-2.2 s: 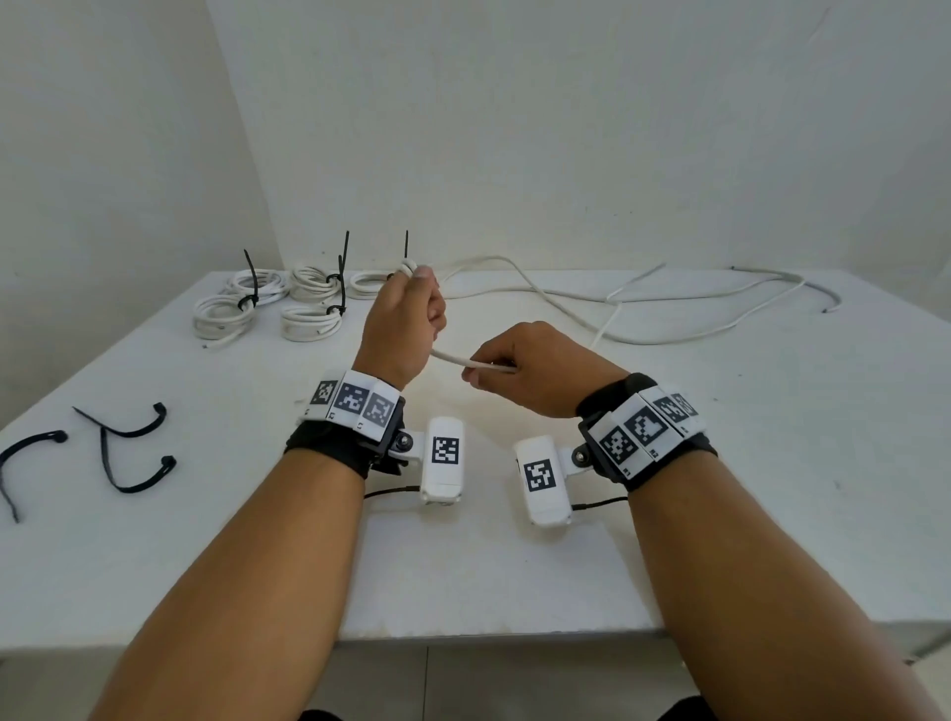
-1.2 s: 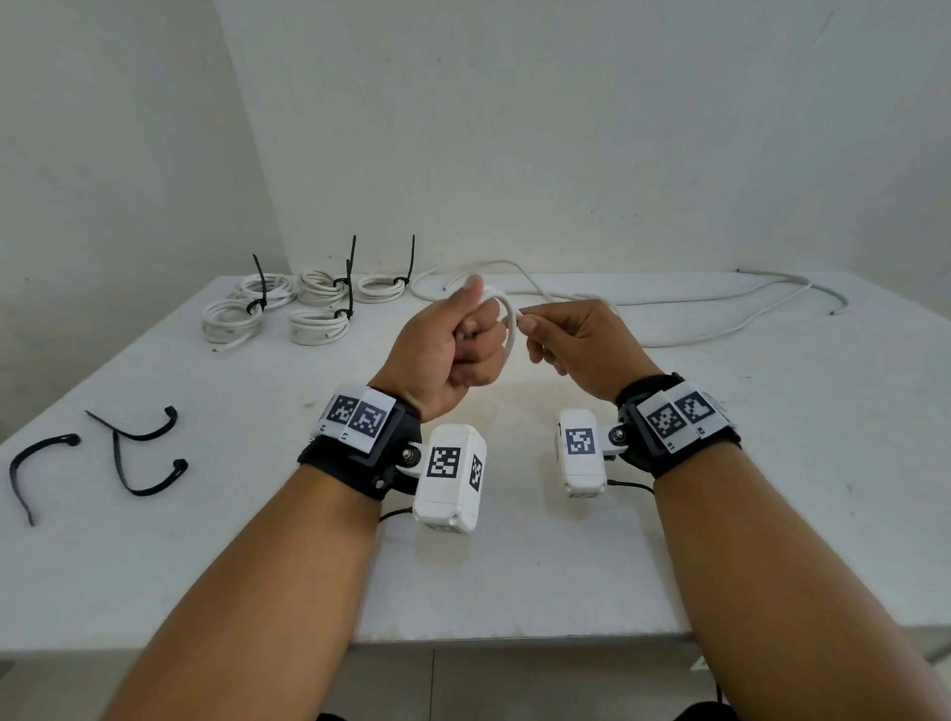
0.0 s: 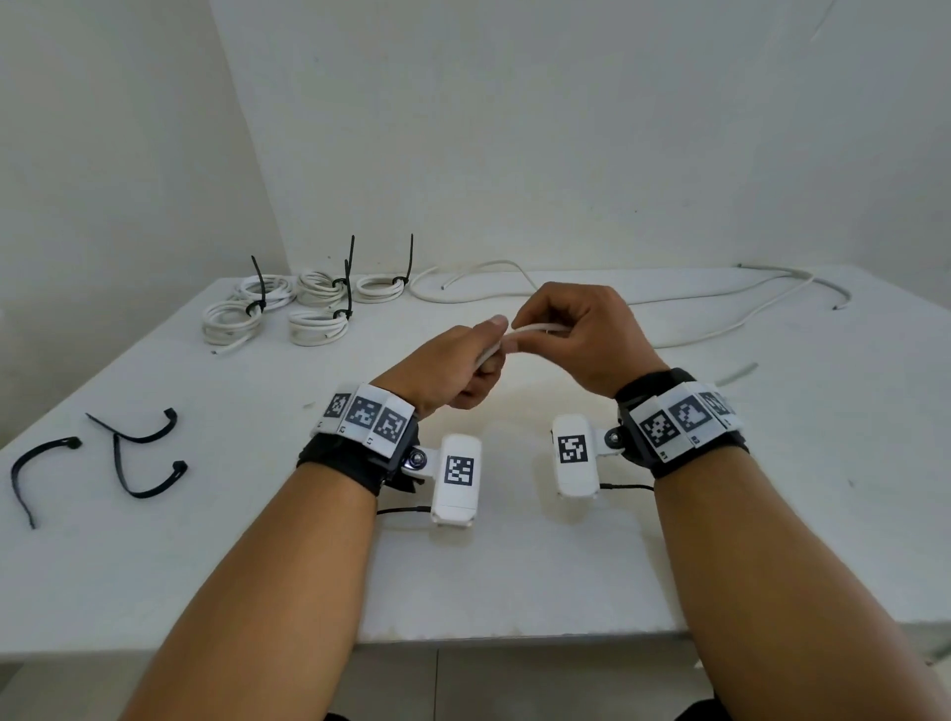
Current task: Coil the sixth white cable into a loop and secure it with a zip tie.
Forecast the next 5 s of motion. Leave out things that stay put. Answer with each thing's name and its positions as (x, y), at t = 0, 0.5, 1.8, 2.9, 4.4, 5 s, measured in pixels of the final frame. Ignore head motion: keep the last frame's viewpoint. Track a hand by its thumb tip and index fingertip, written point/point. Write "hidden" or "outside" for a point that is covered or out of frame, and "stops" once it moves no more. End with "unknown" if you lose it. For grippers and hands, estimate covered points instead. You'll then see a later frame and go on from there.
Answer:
white cable: (502, 340) (494, 314) (490, 356) (479, 337) (480, 337) (464, 349)
left hand: (500, 317)/(487, 362) (472, 274)/(448, 324) (489, 303)/(480, 379) (462, 268)/(460, 344) (454, 268)/(466, 317) (450, 293)/(458, 319)
right hand: (502, 338)/(519, 332) (525, 303)/(508, 316) (496, 353)/(491, 353) (498, 312)/(480, 282) (498, 292)/(475, 295) (475, 299)/(467, 323)

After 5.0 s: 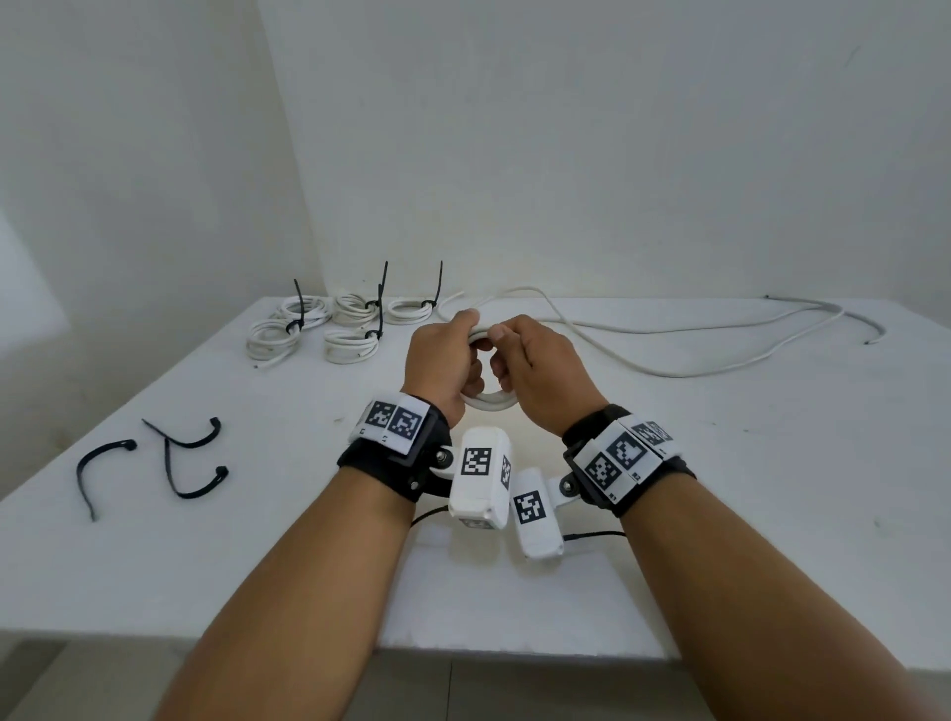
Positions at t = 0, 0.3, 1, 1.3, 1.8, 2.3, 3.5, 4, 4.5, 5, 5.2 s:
white cable: (487, 372) (487, 377) (490, 395) (490, 398) (492, 399) (494, 395) (503, 378) (500, 387) (500, 382) (505, 384) (506, 388)
black zip tie: (180, 495) (180, 495) (180, 495) (180, 495) (235, 441) (354, 398) (484, 334) (472, 382) (463, 388) (468, 372) (467, 372)
left hand: (476, 319)/(483, 343) (475, 326)/(480, 349) (262, 402)/(288, 404) (203, 481)/(230, 467) (219, 471)/(242, 459) (324, 356)/(362, 346) (488, 343)/(495, 332) (461, 349)/(485, 343) (450, 351)/(472, 337) (464, 349)/(484, 343) (465, 337)/(477, 344)
right hand: (500, 325)/(491, 348) (503, 333)/(495, 355) (507, 354)/(509, 384) (505, 358)/(509, 388) (505, 358)/(509, 390) (512, 353)/(514, 389) (526, 338)/(518, 377) (515, 349)/(517, 383) (474, 417)/(470, 371) (473, 402)/(465, 384) (470, 404)/(462, 397)

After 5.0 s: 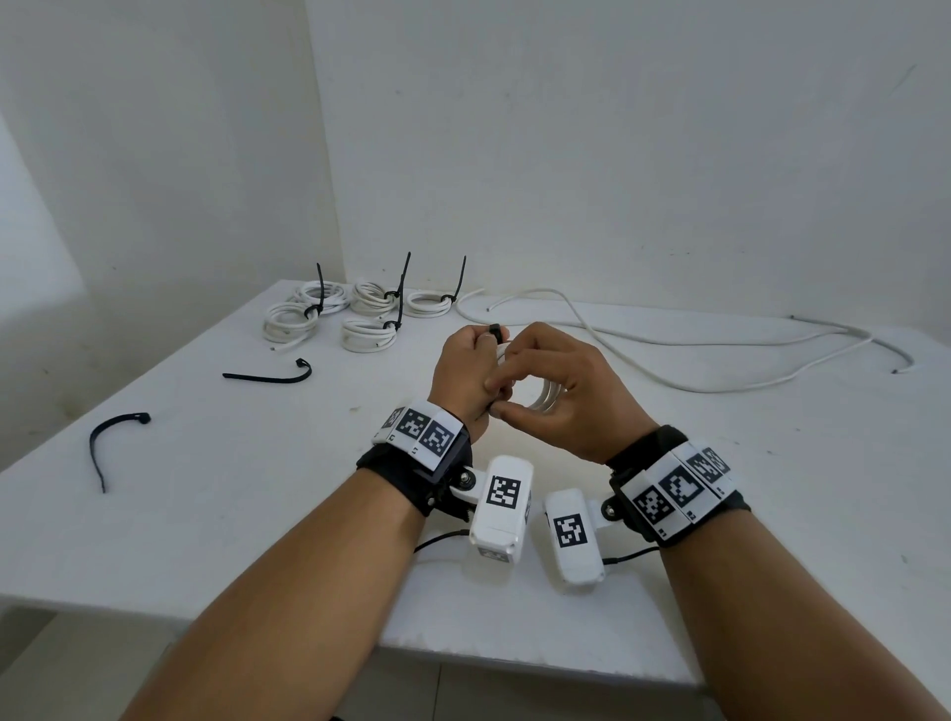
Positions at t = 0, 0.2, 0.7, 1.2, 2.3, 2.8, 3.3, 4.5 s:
white cable: (529, 387) (530, 390) (529, 390) (528, 394) (530, 400) (557, 417) (555, 418) (447, 295)
black zip tie: (495, 372) (494, 371) (522, 368) (523, 368) (543, 368) (581, 352) (581, 339) (454, 269)
left hand: (487, 348)/(508, 343) (489, 335)/(502, 344) (500, 336)/(517, 344) (509, 330)/(524, 340) (538, 342)/(542, 349) (573, 373)/(573, 368) (573, 374)/(559, 374) (450, 292)/(446, 280)
right hand: (497, 403)/(491, 383) (493, 404)/(487, 397) (536, 342)/(542, 341) (531, 350)/(531, 350) (560, 336)/(551, 343) (599, 323)/(584, 340) (575, 328)/(560, 350) (559, 406)/(597, 390)

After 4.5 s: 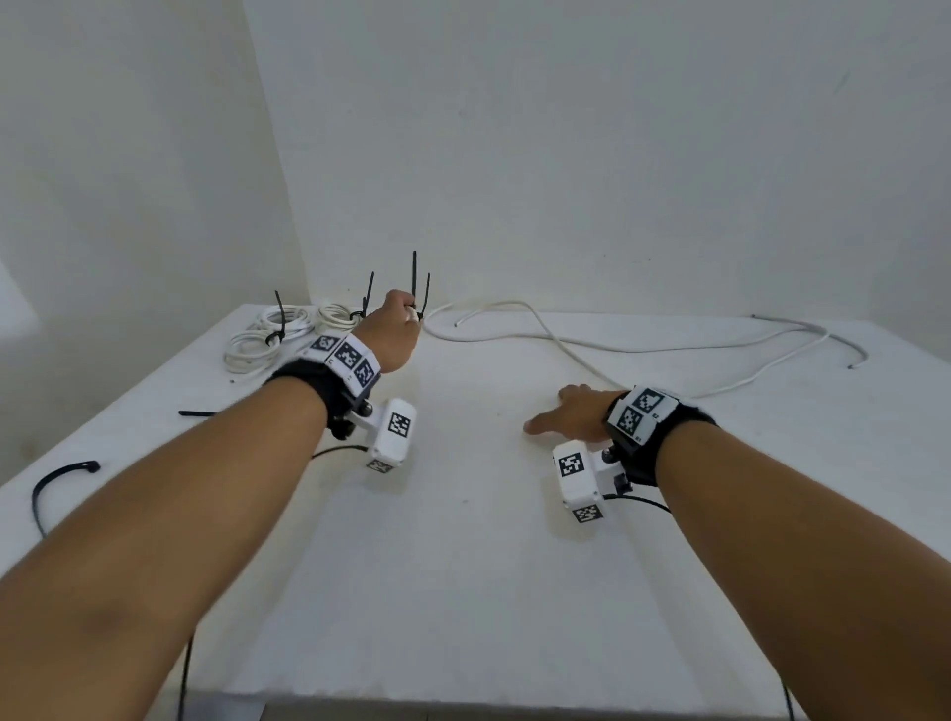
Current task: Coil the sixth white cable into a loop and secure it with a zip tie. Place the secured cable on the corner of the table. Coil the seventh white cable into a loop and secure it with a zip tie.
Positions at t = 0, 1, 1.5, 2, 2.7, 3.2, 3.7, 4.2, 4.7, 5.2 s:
white cable: (409, 317) (376, 354) stops
white cable: (624, 387) (624, 387) (624, 387) (624, 387) (620, 382) (706, 422) (668, 452) (724, 417) (508, 360) (469, 378)
black zip tie: (413, 290) hidden hidden hidden hidden (401, 356) stops
left hand: (410, 314)/(407, 302) (435, 309)/(434, 313) (489, 305)/(494, 297) (491, 312)/(493, 312) (462, 237)/(461, 256) (470, 340)/(463, 374) (439, 299)/(452, 327) (472, 398)/(452, 442) (504, 373)/(463, 428) (444, 270)/(456, 317)
right hand: (525, 425)/(564, 404) (528, 445)/(568, 386) (528, 445)/(569, 389) (527, 443)/(570, 390) (524, 456)/(559, 398) (517, 332)/(502, 312) (462, 416)/(450, 453) (489, 439)/(491, 443) (512, 361)/(515, 374) (473, 397)/(466, 420)

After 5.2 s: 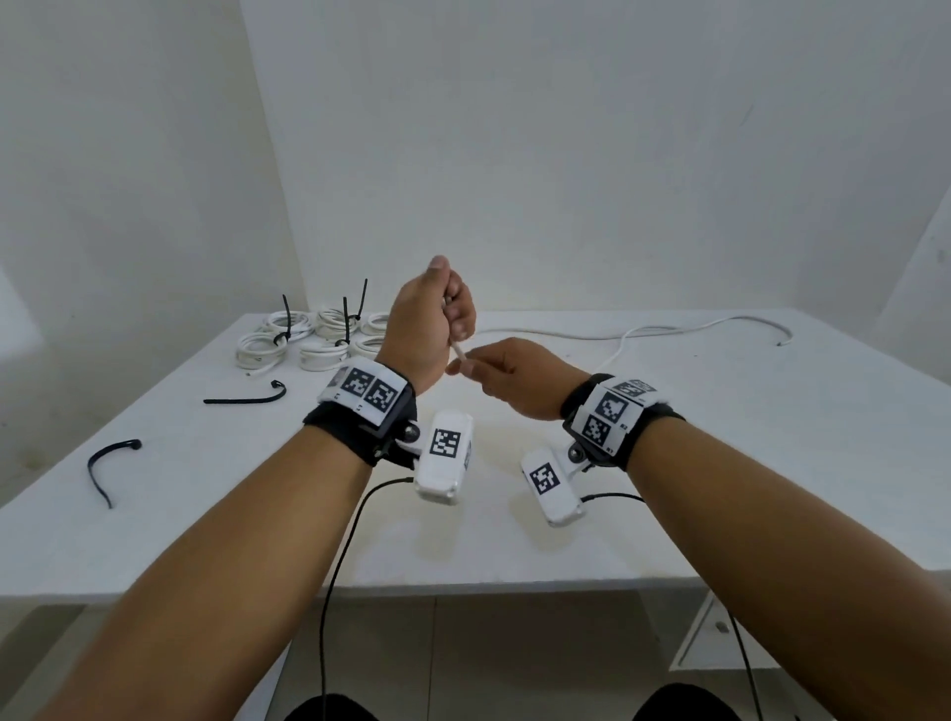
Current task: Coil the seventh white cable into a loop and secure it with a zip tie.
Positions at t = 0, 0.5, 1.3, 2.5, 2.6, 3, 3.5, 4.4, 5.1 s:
white cable: (459, 352) (482, 405) (500, 328) (499, 363) (502, 348) (487, 327) (424, 372) (471, 320) (449, 358)
left hand: (438, 260)/(449, 294) (489, 366)/(481, 398) (478, 287)/(462, 338) (500, 369)/(463, 389) (499, 354)/(466, 380) (463, 265)/(452, 302) (375, 271)/(410, 309) (481, 330)/(464, 350) (445, 282)/(439, 342)
right hand: (464, 360)/(459, 382) (472, 409)/(471, 414) (493, 319)/(497, 357) (512, 354)/(513, 359) (516, 342)/(515, 353) (489, 330)/(506, 360) (469, 397)/(462, 407) (487, 311)/(464, 302) (465, 321)/(450, 317)

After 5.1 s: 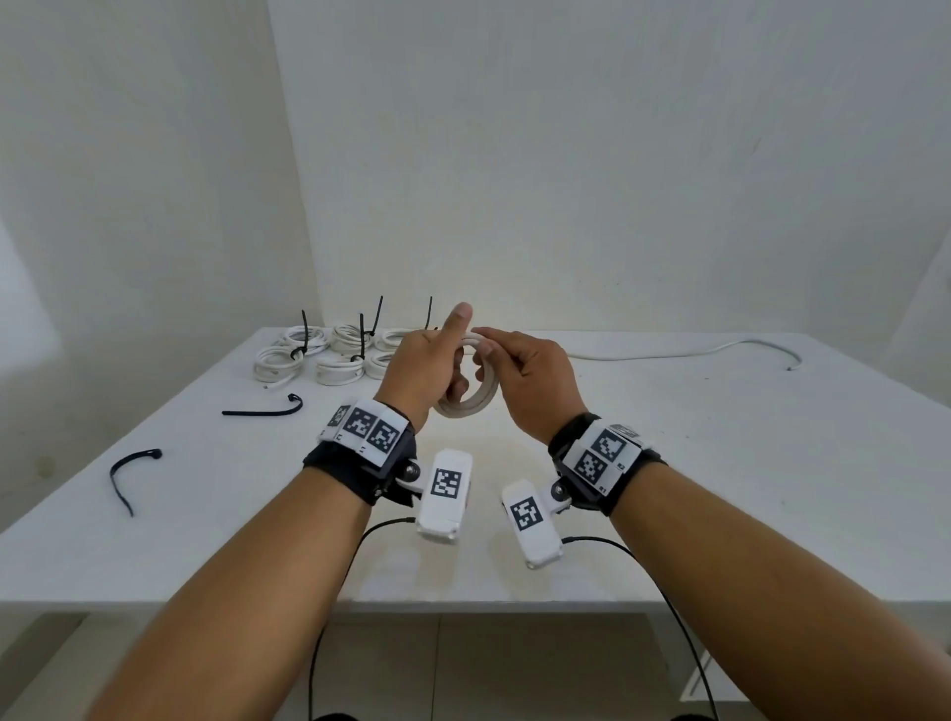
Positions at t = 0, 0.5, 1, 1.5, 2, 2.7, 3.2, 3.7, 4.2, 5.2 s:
white cable: (468, 376) (325, 386) (169, 421) (204, 418) (453, 401) (494, 417) (469, 404) (474, 393) (485, 417) (469, 410)
black zip tie: (266, 413) (266, 413) (266, 413) (293, 409) (492, 365) (497, 409) (460, 387) (456, 384) (489, 374) (481, 394)
left hand: (467, 303)/(460, 361) (308, 344)/(292, 371) (137, 399)/(123, 420) (179, 392)/(162, 415) (447, 361)/(434, 380) (491, 383)/(495, 392) (465, 372)/(458, 384) (454, 378)/(456, 385) (480, 379)/(476, 392) (471, 370)/(469, 380)
right hand: (486, 341)/(471, 337) (349, 355)/(339, 369) (277, 408)/(281, 402) (305, 397)/(313, 407) (491, 363)/(502, 356) (507, 381)/(502, 389) (498, 371)/(493, 371) (467, 422)/(461, 397) (488, 364)/(490, 362) (493, 366)/(492, 366)

